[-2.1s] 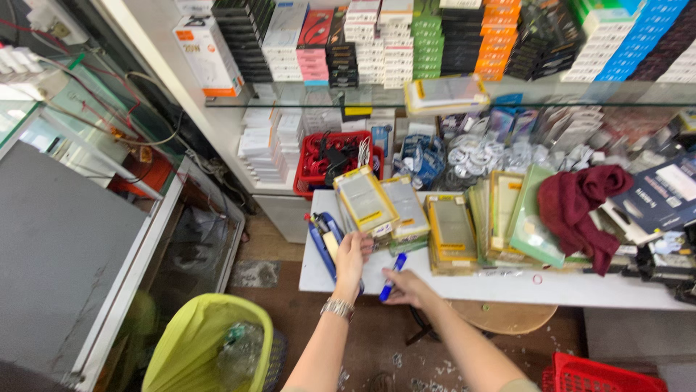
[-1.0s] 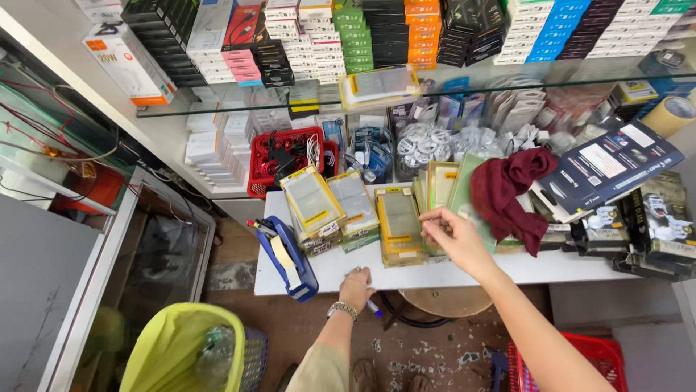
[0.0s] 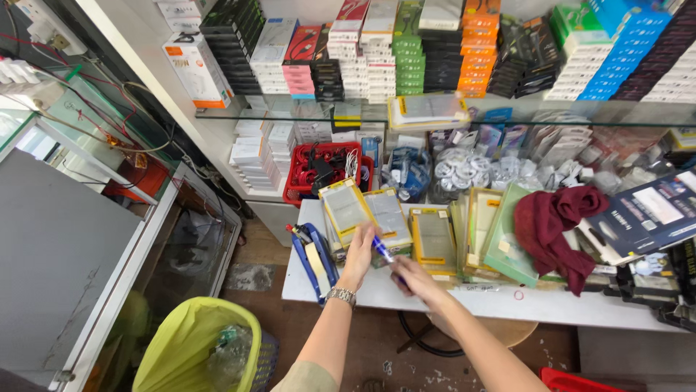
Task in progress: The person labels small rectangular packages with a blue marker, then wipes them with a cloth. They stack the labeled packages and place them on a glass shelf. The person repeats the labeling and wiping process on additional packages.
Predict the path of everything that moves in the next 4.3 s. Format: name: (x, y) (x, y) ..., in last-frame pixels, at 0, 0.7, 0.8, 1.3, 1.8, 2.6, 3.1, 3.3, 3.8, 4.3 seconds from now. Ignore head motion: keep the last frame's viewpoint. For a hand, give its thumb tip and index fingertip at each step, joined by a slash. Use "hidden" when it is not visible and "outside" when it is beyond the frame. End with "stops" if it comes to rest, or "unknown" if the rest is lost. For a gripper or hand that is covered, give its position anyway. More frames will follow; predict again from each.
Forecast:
blue marker: (389, 261) (365, 288) stops
maroon cloth: (556, 229) (556, 229) (556, 229) (562, 220) (513, 224) (441, 247) (436, 266) (427, 277) (444, 248) (469, 217)
yellow-edged clear case packages: (433, 237) (433, 237) (433, 237) (436, 238) (426, 216) (435, 267) (401, 252) (378, 226) (356, 211) (350, 216)
yellow-edged clear case packages: hidden hidden hidden hidden (492, 295) (492, 295) (492, 295) (492, 295) (454, 253) (436, 233)
left hand: (369, 231)/(373, 230) (371, 248)/(376, 247) (388, 244)/(392, 245) (429, 254)/(420, 256) (409, 228)/(413, 221) (415, 271)/(417, 246) (385, 261)/(383, 253) (362, 238)/(362, 232) (353, 226)/(332, 216) (434, 258)/(421, 266)
right hand: (394, 265)/(390, 270) (377, 281)/(379, 265) (409, 251)/(409, 247) (541, 225)/(572, 198) (497, 228)/(511, 209) (428, 238)/(440, 212) (425, 256)/(414, 250) (423, 267)/(419, 252) (441, 239)/(446, 226) (455, 211)/(476, 190)

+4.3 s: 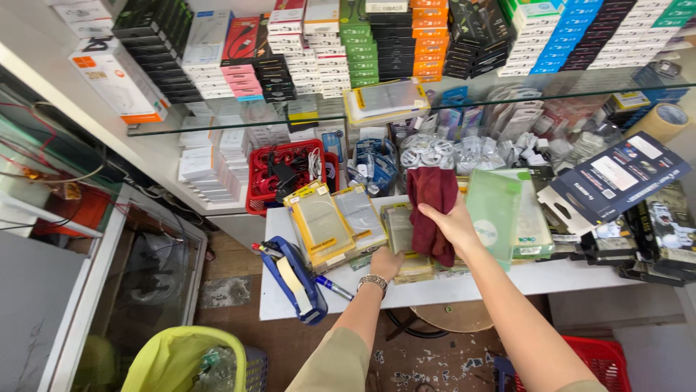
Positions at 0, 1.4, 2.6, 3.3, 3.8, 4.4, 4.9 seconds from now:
maroon cloth: (433, 210) (408, 240) (424, 233) (434, 255) (404, 250) (392, 242) (401, 238)
yellow-edged clear case packages: (405, 235) (389, 258) (418, 305) (387, 280) (323, 249) (309, 222) (311, 226)
left hand: (405, 251)/(393, 261) (357, 240)/(348, 225) (375, 264)/(374, 245) (352, 258)/(355, 241) (306, 245)/(310, 234) (306, 226)/(302, 217) (308, 234)/(285, 223)
right hand: (420, 207)/(436, 181) (403, 235)/(420, 210) (419, 222)/(416, 197) (420, 233)/(421, 200) (390, 236)/(404, 212) (383, 223)/(391, 208) (399, 214)/(405, 203)

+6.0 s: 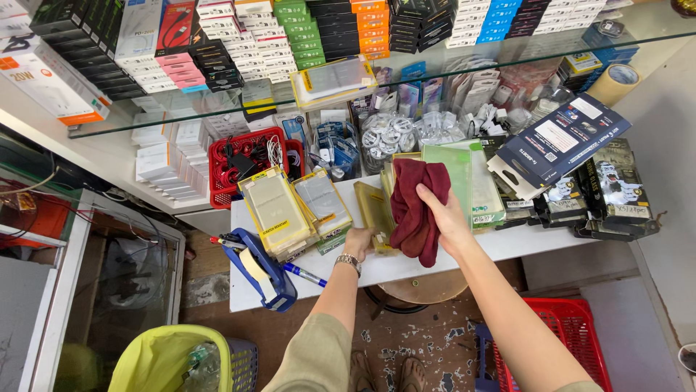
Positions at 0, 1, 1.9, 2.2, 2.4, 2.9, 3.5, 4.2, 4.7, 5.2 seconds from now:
maroon cloth: (416, 207) (374, 209) (391, 237) (395, 233) (365, 234) (361, 227) (362, 249) stops
yellow-edged clear case packages: (375, 216) (336, 246) (309, 224) (310, 229) (330, 241) (316, 236) (317, 228) (307, 194) (323, 200) (331, 201)
left hand: (375, 229)/(373, 234) (315, 260)/(318, 243) (301, 243)/(301, 226) (299, 251)/(297, 228) (310, 256)/(313, 234) (301, 248)/(305, 234) (291, 230)/(302, 224) (255, 234)/(266, 226) (267, 230)/(276, 224) (271, 239)/(282, 233)
right hand: (422, 188)/(423, 175) (361, 193)/(377, 174) (377, 229)/(385, 201) (388, 212)/(395, 190) (352, 237)/(357, 207) (342, 216)/(336, 205) (336, 214)/(333, 208) (332, 181)/(330, 185) (347, 189)/(347, 182) (354, 193)/(355, 184)

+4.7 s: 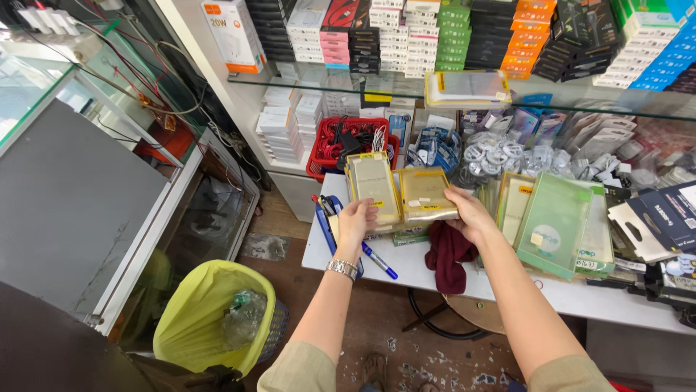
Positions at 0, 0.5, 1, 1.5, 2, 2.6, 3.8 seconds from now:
yellow-edged clear case packages: (425, 195) (432, 198) (407, 194) (308, 213) (314, 231) (309, 223) (317, 209)
strip of cream tape: hidden hidden hidden hidden hidden (350, 252) (329, 254)
left hand: (365, 204)/(373, 202) (368, 213)/(378, 212) (400, 200)/(405, 195) (303, 221)/(312, 216) (305, 238)/(318, 231) (304, 230)/(320, 225) (318, 215)/(324, 213)
right hand: (449, 192)/(448, 186) (454, 199)/(454, 191) (443, 186)/(427, 181) (362, 252)/(362, 256) (345, 247)/(355, 252) (356, 266)/(356, 274) (332, 247)/(338, 238)

